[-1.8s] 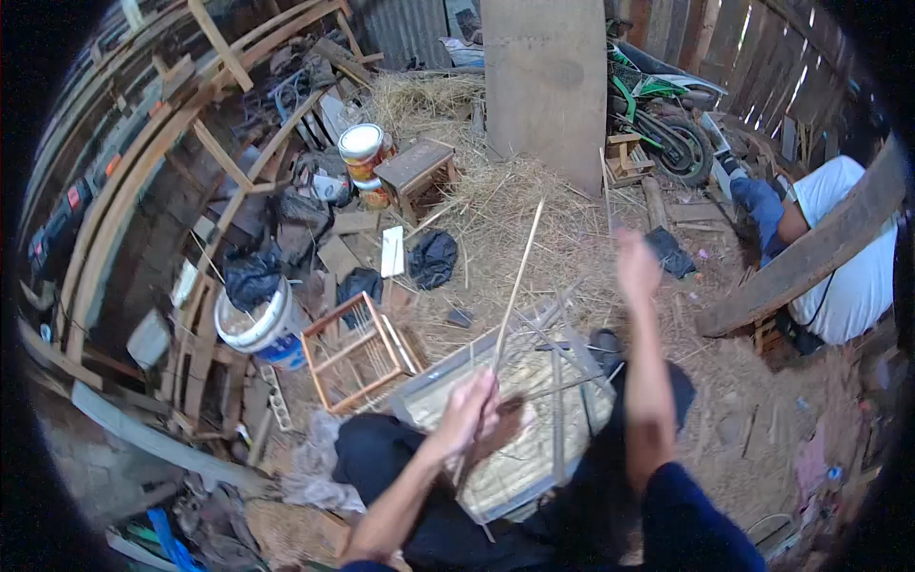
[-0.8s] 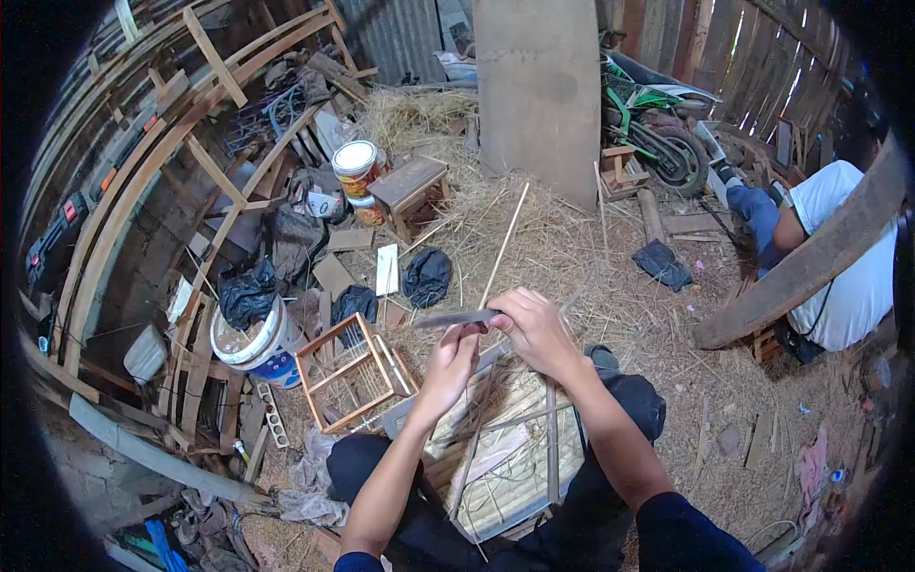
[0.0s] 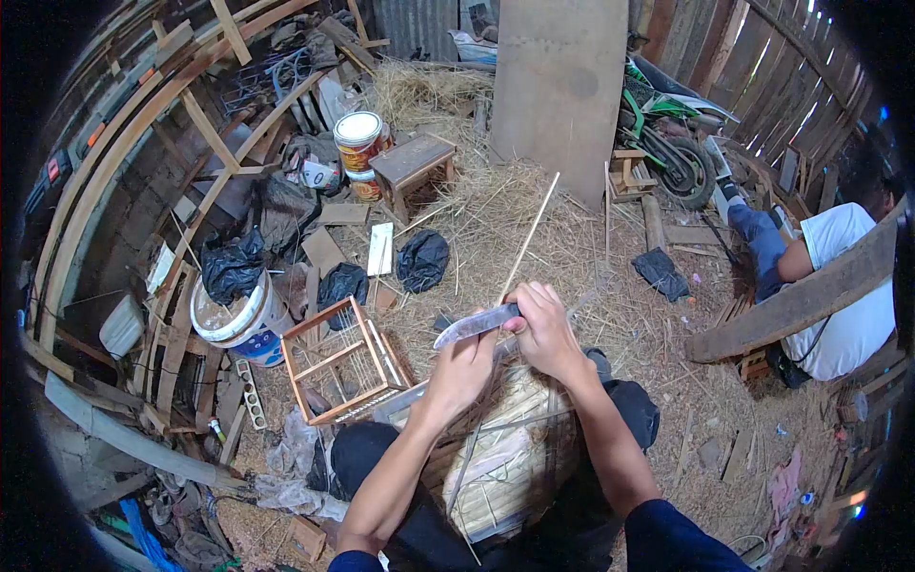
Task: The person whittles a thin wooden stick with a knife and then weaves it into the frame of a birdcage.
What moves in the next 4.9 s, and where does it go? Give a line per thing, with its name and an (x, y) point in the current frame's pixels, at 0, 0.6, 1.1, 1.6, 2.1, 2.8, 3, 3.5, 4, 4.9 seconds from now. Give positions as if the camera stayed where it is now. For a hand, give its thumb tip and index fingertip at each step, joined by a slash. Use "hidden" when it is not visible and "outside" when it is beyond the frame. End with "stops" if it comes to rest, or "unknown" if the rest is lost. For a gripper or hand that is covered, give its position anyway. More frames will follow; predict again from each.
thin wooden stick: (502, 297) (429, 311) (439, 301) (431, 289) (445, 291) (454, 322) (419, 327) (418, 342) (485, 333) (431, 347)
knife with black handle: (496, 317) (534, 274) (506, 297) (514, 277) (496, 298) (519, 282) (528, 281) (479, 343) (479, 347) (525, 337)
left hand: (495, 329)/(494, 318) (420, 324)/(432, 357) (432, 299)/(445, 338) (428, 298)/(447, 317) (441, 305)/(454, 327) (458, 338)/(472, 361) (412, 342)/(418, 376) (409, 347)/(416, 380) (481, 348)/(481, 378) (420, 352)/(428, 391)
right hand: (501, 315)/(512, 307) (546, 282)/(552, 279) (513, 305)/(525, 292) (523, 290)/(536, 274) (506, 308)/(517, 289) (535, 290)/(541, 285) (543, 293)/(552, 284) (494, 351)/(503, 336) (494, 356)/(502, 339) (538, 348)/(549, 330)

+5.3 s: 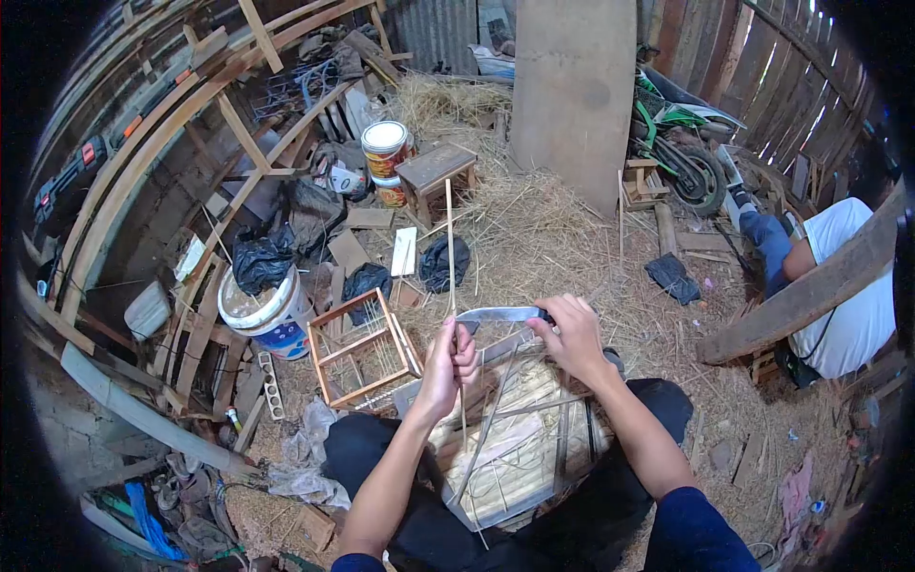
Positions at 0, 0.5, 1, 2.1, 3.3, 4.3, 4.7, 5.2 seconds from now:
thin wooden stick: (455, 312) (499, 316) (506, 309) (488, 323) (482, 333) (481, 340) (485, 326) (518, 371)
knife with black handle: (518, 313) (504, 324) (504, 318) (488, 330) (482, 332) (533, 284) (487, 336) (576, 242)
left hand: (446, 317)/(459, 347) (493, 331)/(504, 346) (503, 330)/(508, 349) (486, 337)/(488, 337) (483, 338)/(488, 354) (483, 345)/(493, 352) (482, 346)/(486, 342) (521, 397)/(520, 390)
right hand: (529, 324)/(540, 308) (518, 333)/(527, 314) (519, 323)/(523, 306) (494, 336)/(500, 324) (495, 338)/(503, 326) (543, 292)/(549, 294) (490, 343)/(501, 332) (580, 257)/(583, 267)

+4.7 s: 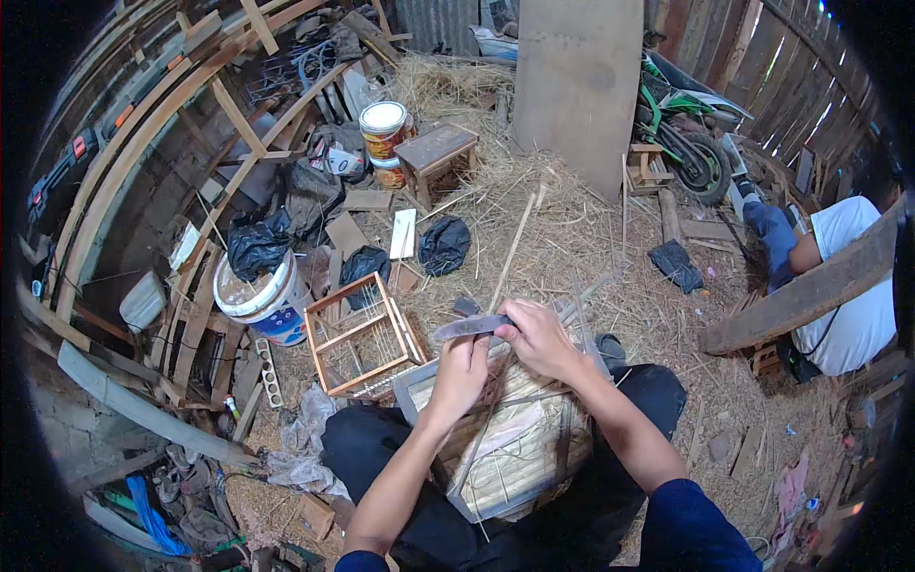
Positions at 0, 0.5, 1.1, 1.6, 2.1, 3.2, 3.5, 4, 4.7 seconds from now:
thin wooden stick: (489, 315) (523, 362) (472, 315) (519, 319) (541, 324) (476, 316) (494, 319) (516, 327) (488, 323)
knife with black handle: (490, 325) (583, 227) (536, 275) (517, 333) (541, 315) (481, 324) (495, 334) (516, 341) (587, 282)
left hand: (485, 335)/(489, 331) (525, 389)/(524, 381) (469, 329)/(470, 336) (513, 341)/(516, 342) (536, 358)/(534, 363) (472, 325)/(476, 356) (488, 344)/(489, 349) (510, 353)/(508, 352) (489, 329)/(496, 338)
right hand: (494, 332)/(505, 321) (588, 243)/(590, 253) (547, 287)/(543, 284) (519, 340)/(528, 324) (551, 312)/(565, 309) (490, 335)/(495, 320) (501, 342)/(523, 315) (522, 351)/(553, 328) (583, 285)/(585, 287)

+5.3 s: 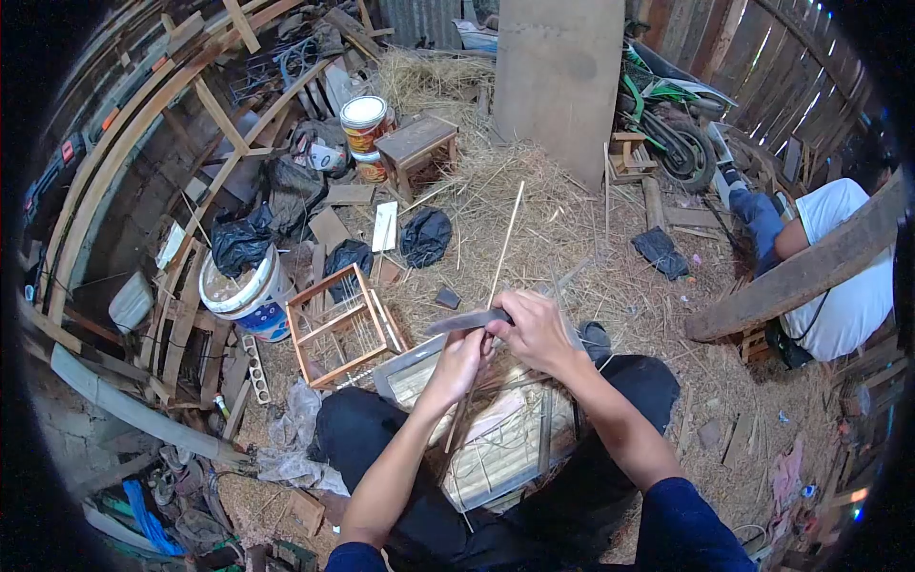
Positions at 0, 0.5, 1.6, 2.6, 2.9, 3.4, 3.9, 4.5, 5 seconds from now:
thin wooden stick: (489, 309) (488, 319) (404, 313) (460, 311) (440, 302) (475, 305) (475, 311) (431, 325) (453, 313)
knife with black handle: (485, 319) (481, 338) (467, 293) (526, 285) (534, 292) (471, 315) (477, 315) (516, 274) (455, 323)
left hand: (481, 321)/(485, 344) (484, 354)/(486, 346) (396, 306)/(407, 335) (470, 325)/(480, 347) (436, 310)/(445, 331) (471, 321)/(479, 328) (469, 328)/(474, 340) (426, 326)/(435, 347) (450, 322)/(456, 344)
right hand: (484, 326)/(499, 308) (486, 349)/(491, 327) (470, 303)/(481, 289) (532, 296)/(541, 284) (540, 301)/(550, 289) (479, 326)/(486, 305) (487, 323)/(495, 301) (517, 285)/(527, 276) (462, 330)/(467, 314)

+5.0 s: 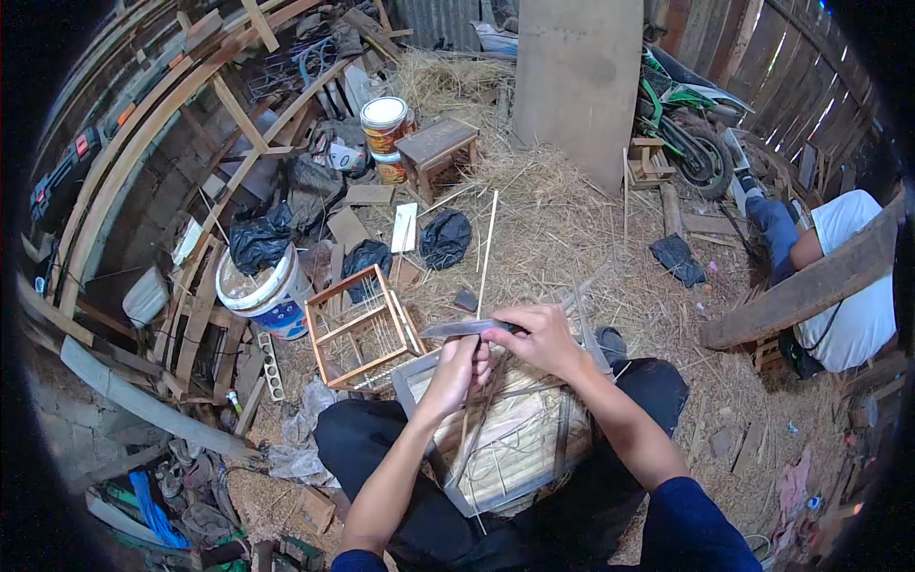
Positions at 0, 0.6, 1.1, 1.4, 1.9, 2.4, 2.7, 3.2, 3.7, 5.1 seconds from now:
thin wooden stick: (478, 317) (512, 356) (452, 316) (468, 320) (485, 328) (449, 328) (451, 323) (488, 318) (497, 347) (497, 326)
knife with black handle: (480, 327) (596, 235) (524, 300) (495, 309) (495, 332) (558, 270) (514, 299) (492, 327) (565, 257) (494, 335)
left hand: (475, 326)/(480, 348) (508, 357)/(509, 372) (447, 313)/(455, 344) (463, 314)/(469, 340) (483, 337)/(490, 352) (445, 328)/(450, 359) (447, 322)/(452, 351) (489, 333)/(493, 338) (501, 351)/(500, 358) (494, 348)/(502, 348)
right hand: (487, 335)/(492, 319) (591, 245)/(596, 242) (531, 310)/(542, 298) (503, 319)/(513, 305) (502, 340)/(509, 320) (561, 281)/(571, 271) (519, 309)/(531, 297) (499, 336)/(508, 316) (564, 267)/(569, 261) (501, 342)/(506, 323)

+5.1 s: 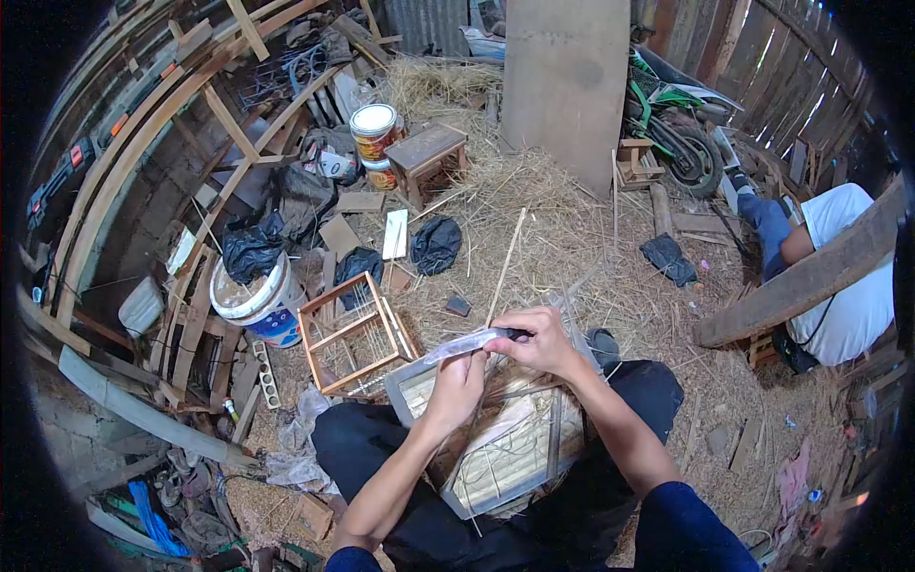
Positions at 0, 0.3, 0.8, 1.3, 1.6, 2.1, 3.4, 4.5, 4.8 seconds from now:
thin wooden stick: (485, 330) (501, 368) (448, 314) (483, 320) (489, 331) (448, 328) (489, 345) (477, 338) (481, 331)
knife with black handle: (482, 339) (559, 247) (528, 284) (479, 330) (489, 339) (543, 255) (490, 334) (524, 317) (530, 305)
left hand: (482, 352)/(490, 352) (510, 382)/(507, 391) (445, 321)/(457, 339) (482, 337)/(487, 358) (486, 350)/(496, 350) (441, 329)/(448, 360) (494, 333)/(502, 343) (479, 332)/(490, 327) (481, 333)/(492, 317)
right hand: (488, 346)/(494, 327) (554, 259)/(558, 252) (528, 292)/(533, 287) (486, 341)/(494, 325) (496, 347)/(501, 329) (547, 265)/(547, 260) (507, 341)/(507, 320) (533, 327)/(537, 308) (539, 319)/(543, 300)

